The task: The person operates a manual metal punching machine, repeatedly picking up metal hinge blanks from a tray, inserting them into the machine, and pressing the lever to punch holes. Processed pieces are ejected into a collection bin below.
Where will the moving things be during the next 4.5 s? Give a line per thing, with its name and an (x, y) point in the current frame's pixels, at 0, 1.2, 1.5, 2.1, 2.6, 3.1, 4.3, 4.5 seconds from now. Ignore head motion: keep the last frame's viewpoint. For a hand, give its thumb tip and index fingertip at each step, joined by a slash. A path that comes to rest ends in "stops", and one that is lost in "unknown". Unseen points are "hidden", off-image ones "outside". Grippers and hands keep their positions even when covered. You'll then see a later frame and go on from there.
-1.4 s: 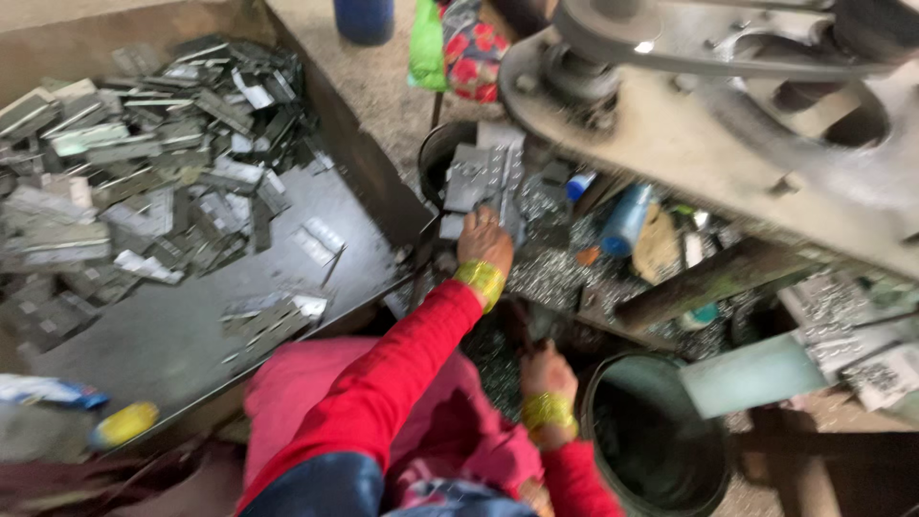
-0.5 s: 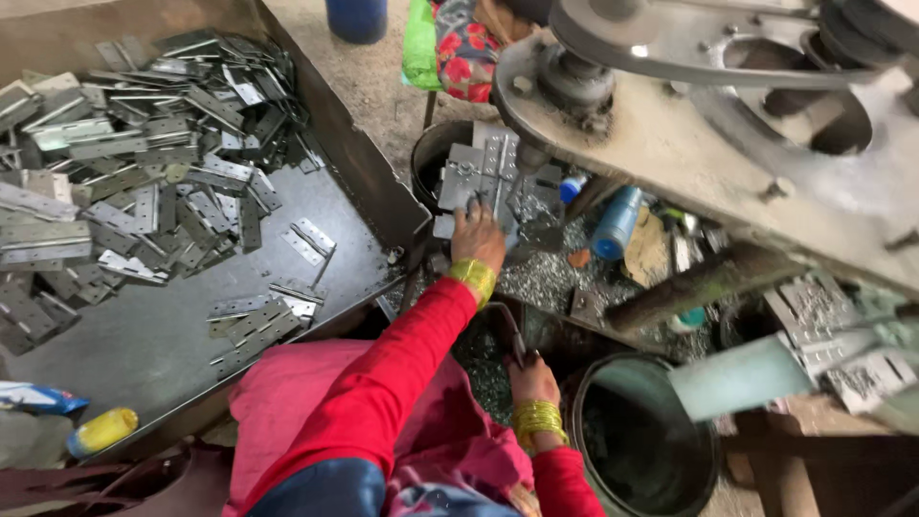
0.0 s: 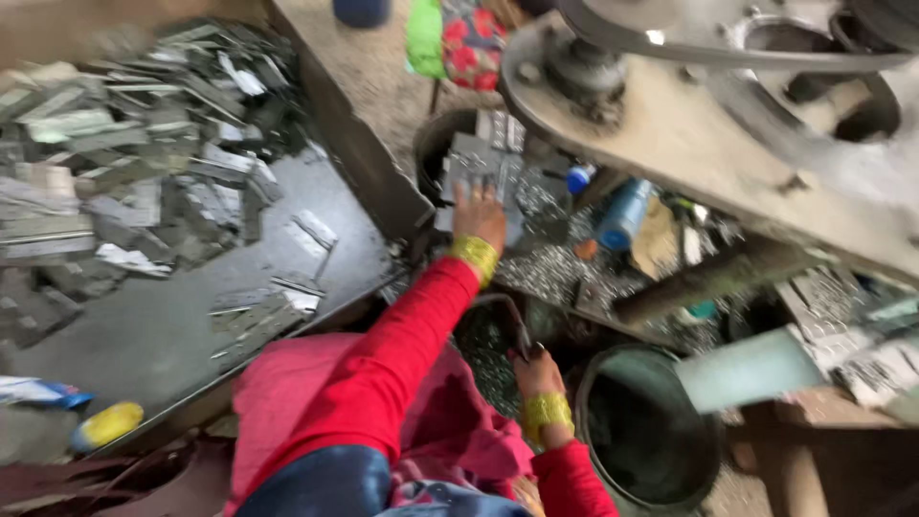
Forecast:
bent metal machine lever: (518, 330) (527, 302) (522, 282) (529, 314) (519, 328) (525, 324) (546, 311) (542, 310)
steel hinge: hidden (499, 211) (496, 209) (499, 192) (499, 177) (492, 166) (490, 155) (490, 155)
small stack of steel hinges: (256, 329) (256, 329) (256, 329) (256, 329) (256, 329) (256, 329) (250, 316) (259, 308)
left hand: (499, 211)/(497, 197) (511, 235)/(506, 231) (506, 233)/(498, 235) (512, 224)/(504, 227) (500, 213)/(495, 197) (503, 197)/(496, 190) (277, 331)/(262, 310) (281, 309)/(258, 300)
right hand: (513, 347)/(524, 351) (528, 327)/(541, 322) (520, 313)/(547, 304) (519, 343)/(534, 346) (517, 352)/(528, 349) (516, 345)/(530, 358) (544, 343)/(563, 354) (534, 338)/(552, 339)

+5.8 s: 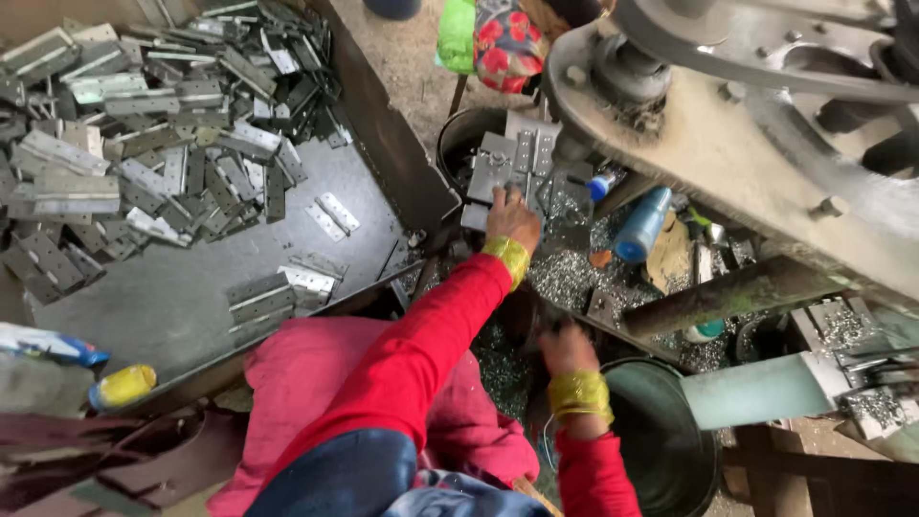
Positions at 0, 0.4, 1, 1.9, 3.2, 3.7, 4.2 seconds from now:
bent metal machine lever: (543, 309) (538, 317) (528, 334) (536, 298) (539, 302) (536, 306) (530, 336)
small stack of steel hinges: (523, 194) (522, 178) (524, 159) (530, 220) (521, 216) (523, 209) (526, 189)
left hand: (529, 226)/(521, 223) (523, 208)/(518, 200) (528, 194)/(522, 179) (506, 265)/(508, 235) (531, 249)/(534, 236) (532, 237)/(523, 240) (532, 228)/(526, 227)
right hand: (540, 343)/(554, 343) (532, 346)/(549, 348) (520, 359)/(535, 359) (536, 308)/(570, 301) (534, 312)/(558, 306) (533, 330)/(555, 323) (530, 348)/(546, 350)

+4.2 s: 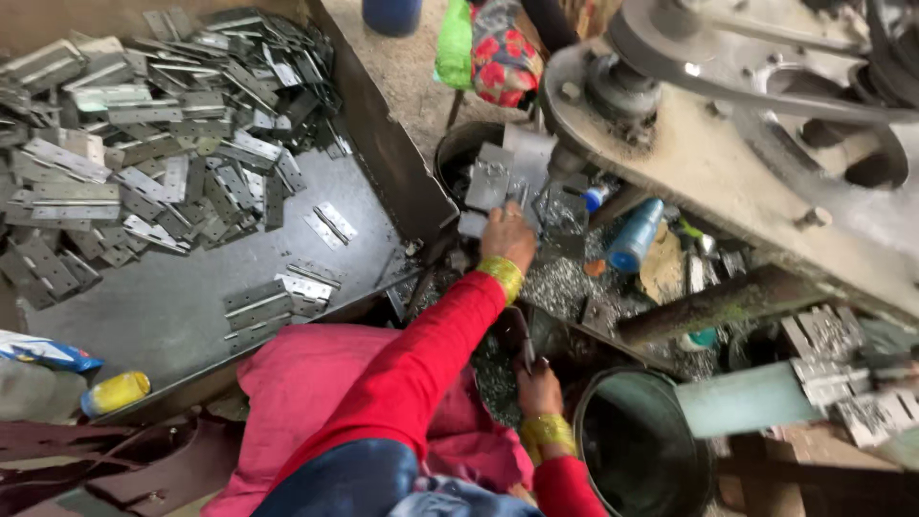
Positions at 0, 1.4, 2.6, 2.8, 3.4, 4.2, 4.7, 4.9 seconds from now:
bent metal machine lever: (526, 345) (553, 324) (533, 327) (534, 308) (536, 326) (530, 333) (527, 339) (537, 322)
small stack of steel hinges: (521, 198) (526, 170) (526, 170) (526, 170) (526, 170) (526, 170) hidden hidden
small stack of steel hinges: (258, 312) (276, 296) (517, 227) (517, 216) (519, 198) (520, 185) (518, 168) (518, 176)
left hand: (528, 237)/(521, 236) (317, 268)/(316, 245) (515, 263)/(506, 256) (520, 245)/(511, 246) (525, 231)/(518, 221) (520, 233)/(512, 224) (528, 207)/(524, 187) (517, 219)/(515, 205)
right hand: (526, 357)/(541, 359) (538, 360)/(559, 366) (528, 347)/(545, 348) (535, 332)/(556, 336) (533, 351)/(546, 353) (527, 352)/(540, 353) (524, 362)/(536, 362) (534, 344)/(551, 346)

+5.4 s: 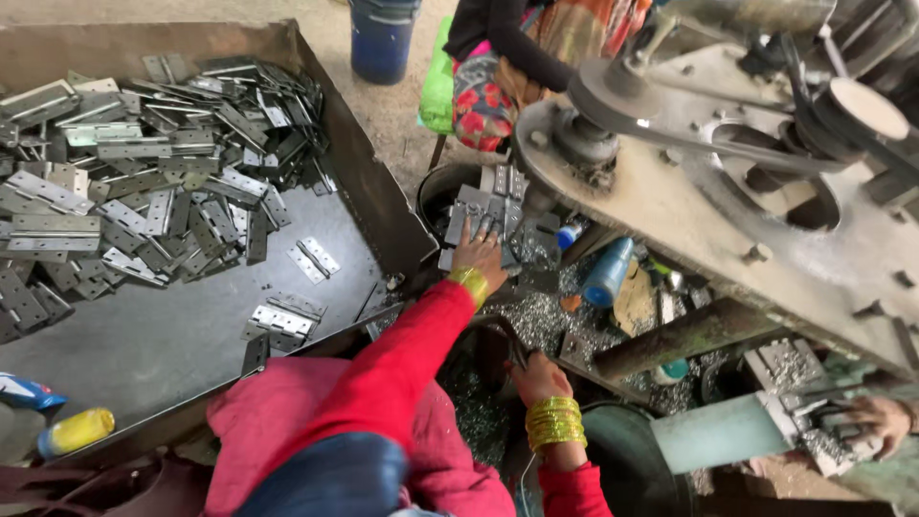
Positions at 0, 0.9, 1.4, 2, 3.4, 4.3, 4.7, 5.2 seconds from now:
bent metal machine lever: (514, 345) (517, 340) (508, 362) (523, 343) (523, 360) (512, 363) (517, 353) (519, 363)
small stack of steel hinges: (497, 220) (494, 265) (494, 249) (502, 231) (504, 214) stops
small stack of steel hinges: (281, 323) (281, 323) (281, 323) (281, 323) (275, 314) (481, 272) (494, 260) (493, 246)
left hand: (517, 271)/(499, 236) (495, 300)/(489, 298) (494, 281)/(490, 279) (513, 266)/(503, 270) (313, 327)/(309, 326) (475, 290)/(479, 288) (500, 288)/(493, 259) (497, 290)/(488, 288)
right hand: (508, 363)/(533, 365) (507, 357)/(533, 361) (506, 387)/(525, 385) (522, 372)/(536, 374) (520, 388)/(535, 392) (509, 395)/(519, 392) (514, 368)/(537, 370) (522, 384)/(528, 380)

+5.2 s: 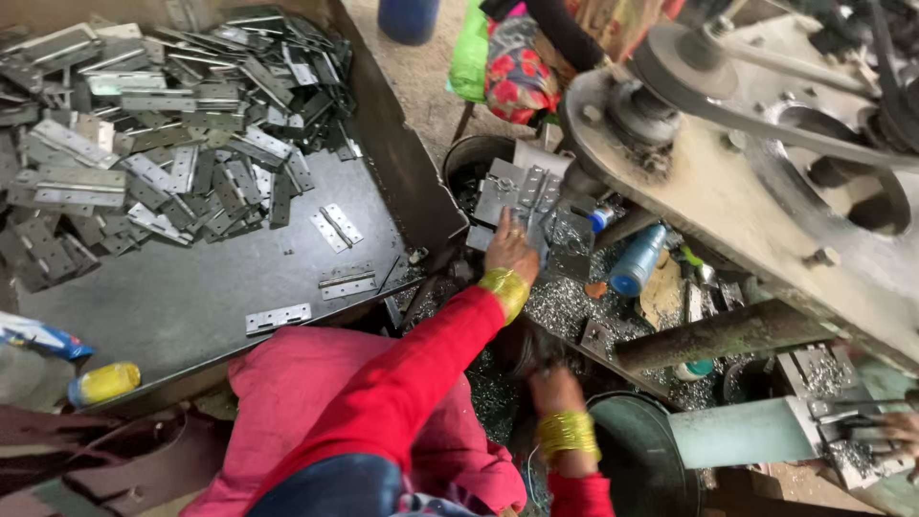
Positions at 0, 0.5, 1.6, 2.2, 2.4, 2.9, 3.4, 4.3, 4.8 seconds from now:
bent metal machine lever: (534, 345) (536, 338) (490, 347) (498, 292) (491, 295) (510, 303) (523, 314) (513, 349) (527, 339)
small stack of steel hinges: (526, 227) (526, 218) (510, 220) (494, 210) (499, 222) (515, 237) (523, 237) (520, 233) (521, 211)
left hand: (520, 271)/(510, 268) (521, 257)/(511, 259) (506, 219)/(499, 214) (479, 221)/(487, 194) (475, 253)/(481, 225) (486, 270)/(501, 249) (521, 260)/(515, 256) (511, 257)/(506, 255) (521, 239)/(515, 236)
right hand: (537, 366)/(542, 362) (526, 371)/(541, 376) (496, 371)/(497, 388) (507, 311)/(503, 326) (503, 316)/(506, 322) (511, 329)/(529, 329) (515, 332)/(537, 327) (508, 377)/(522, 376) (522, 362)/(538, 363)

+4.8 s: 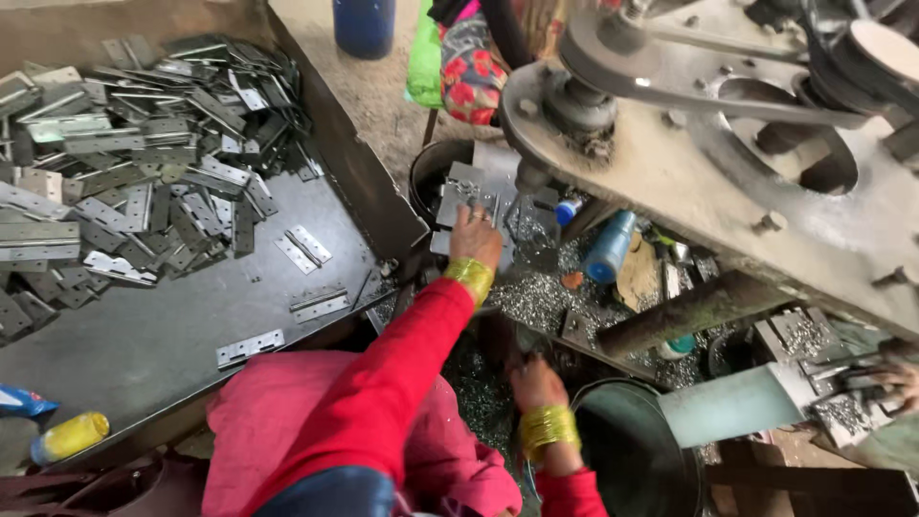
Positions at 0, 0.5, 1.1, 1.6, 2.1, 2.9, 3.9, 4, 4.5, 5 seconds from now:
bent metal machine lever: (513, 337) (512, 340) (508, 354) (527, 304) (524, 296) (508, 296) (505, 354) (512, 348) (514, 345) (511, 358)
small stack of steel hinges: (488, 211) (493, 206) (496, 195) stops
steel hinge: (250, 348) (250, 348) (250, 348) (250, 348) (280, 330) (496, 244) (489, 235) (491, 229) (491, 221) (492, 205)
left hand: (493, 239)/(487, 237) (493, 246)/(485, 235) (506, 224)/(496, 215) (303, 332)/(303, 330) (275, 322)/(286, 312) (486, 261)/(498, 242) (489, 263)/(484, 257) (493, 258)/(488, 255) (494, 253)/(491, 243) (499, 236)/(497, 224)
right hand: (510, 361)/(526, 361) (507, 367)/(523, 373) (507, 386)/(522, 384) (536, 337)/(563, 339) (531, 327)/(551, 313) (523, 297)/(545, 266) (500, 386)/(511, 382) (515, 369)/(525, 367) (508, 375)/(522, 376) (508, 376)/(531, 377)

